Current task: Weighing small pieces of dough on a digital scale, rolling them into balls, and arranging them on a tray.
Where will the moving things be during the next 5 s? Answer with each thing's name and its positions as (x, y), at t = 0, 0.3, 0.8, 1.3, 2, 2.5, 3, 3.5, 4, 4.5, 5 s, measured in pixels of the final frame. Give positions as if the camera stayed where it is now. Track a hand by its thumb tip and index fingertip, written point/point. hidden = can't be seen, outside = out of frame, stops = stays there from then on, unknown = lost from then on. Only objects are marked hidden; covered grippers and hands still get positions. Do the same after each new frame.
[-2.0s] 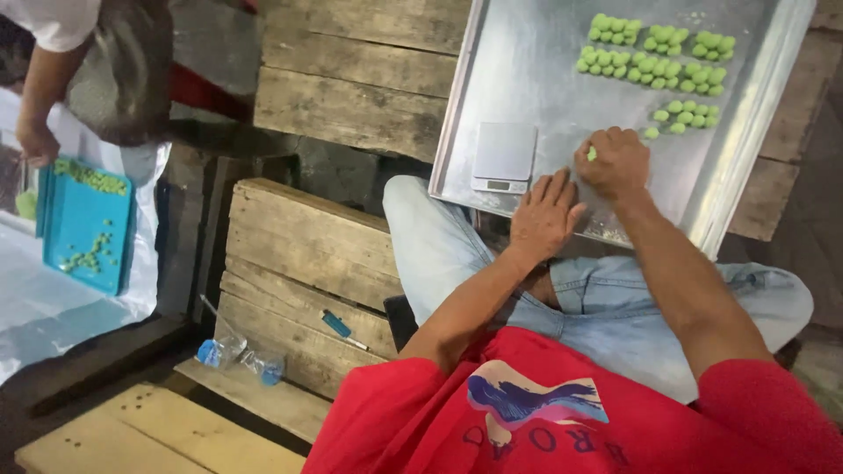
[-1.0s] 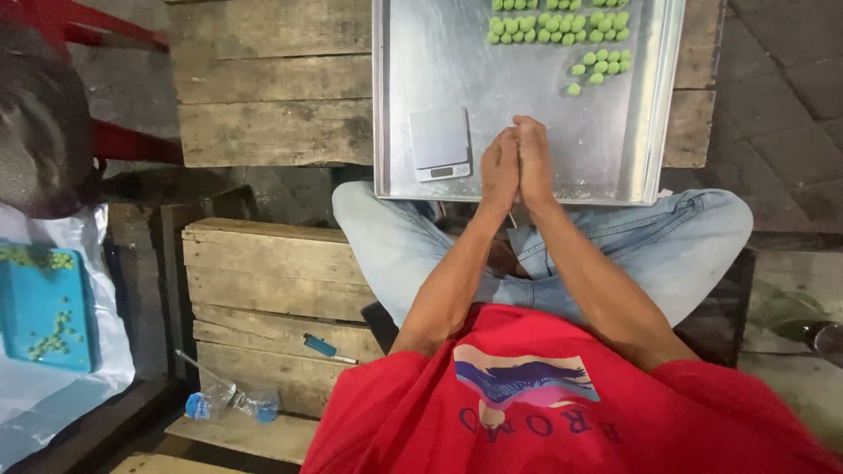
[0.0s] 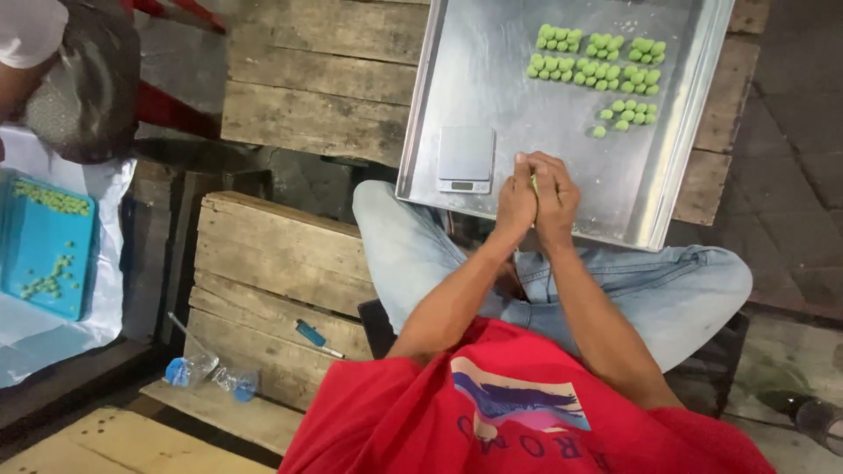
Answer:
green dough lump: (535, 184) (542, 178) (554, 169) (556, 174) (551, 162) (559, 173) (566, 182) (556, 184) (548, 186) (542, 187) hidden
left hand: (528, 149)/(540, 172) (554, 143)/(542, 164) (574, 159)/(565, 167) (542, 143)/(552, 159) (569, 161)/(563, 167) (546, 152)/(560, 162) (551, 141)/(550, 163) (550, 157)/(560, 180) (534, 150)/(538, 174) (535, 168)/(542, 171) (557, 185)/(549, 161)
right hand: (546, 160)/(531, 159) (566, 153)/(550, 168) (578, 144)/(553, 158) (575, 153)/(570, 141) (566, 162)/(538, 166) (566, 153)/(548, 152) (553, 157)/(543, 161) (557, 176)/(552, 175) (545, 168)/(561, 149) (553, 154)/(586, 124) (565, 172)/(563, 149)

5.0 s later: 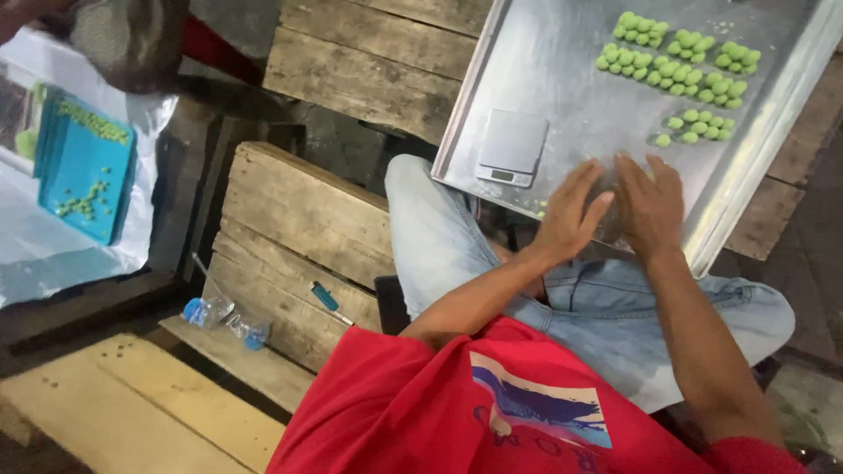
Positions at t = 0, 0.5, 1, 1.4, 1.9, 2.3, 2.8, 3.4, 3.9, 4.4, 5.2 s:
bunch of small green dough balls: (697, 126) (697, 126) (697, 126) (697, 126) (697, 126) (682, 132) (682, 128) (674, 137) stops
left hand: (607, 197)/(602, 169) (598, 206)/(596, 181) (606, 208)/(603, 191) (608, 209)/(603, 192) (613, 209)/(601, 211) (613, 211)/(600, 209) (613, 212)/(597, 213) stops
right hand: (617, 183)/(619, 158) (621, 172)/(665, 141) (627, 176)/(671, 144) (646, 143)/(697, 113) (661, 137)/(684, 127) (670, 126)/(697, 117) (672, 113)/(702, 107) (668, 127)/(694, 123) stops

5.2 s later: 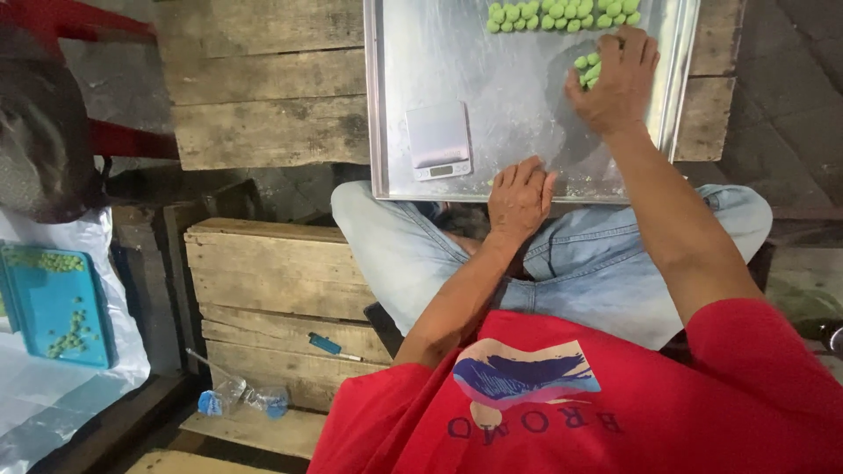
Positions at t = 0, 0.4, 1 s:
bunch of small green dough balls: (593, 70) (585, 89) (576, 110)
right hand: (575, 68)/(600, 50) (575, 73)/(591, 65) (569, 110)/(576, 116)

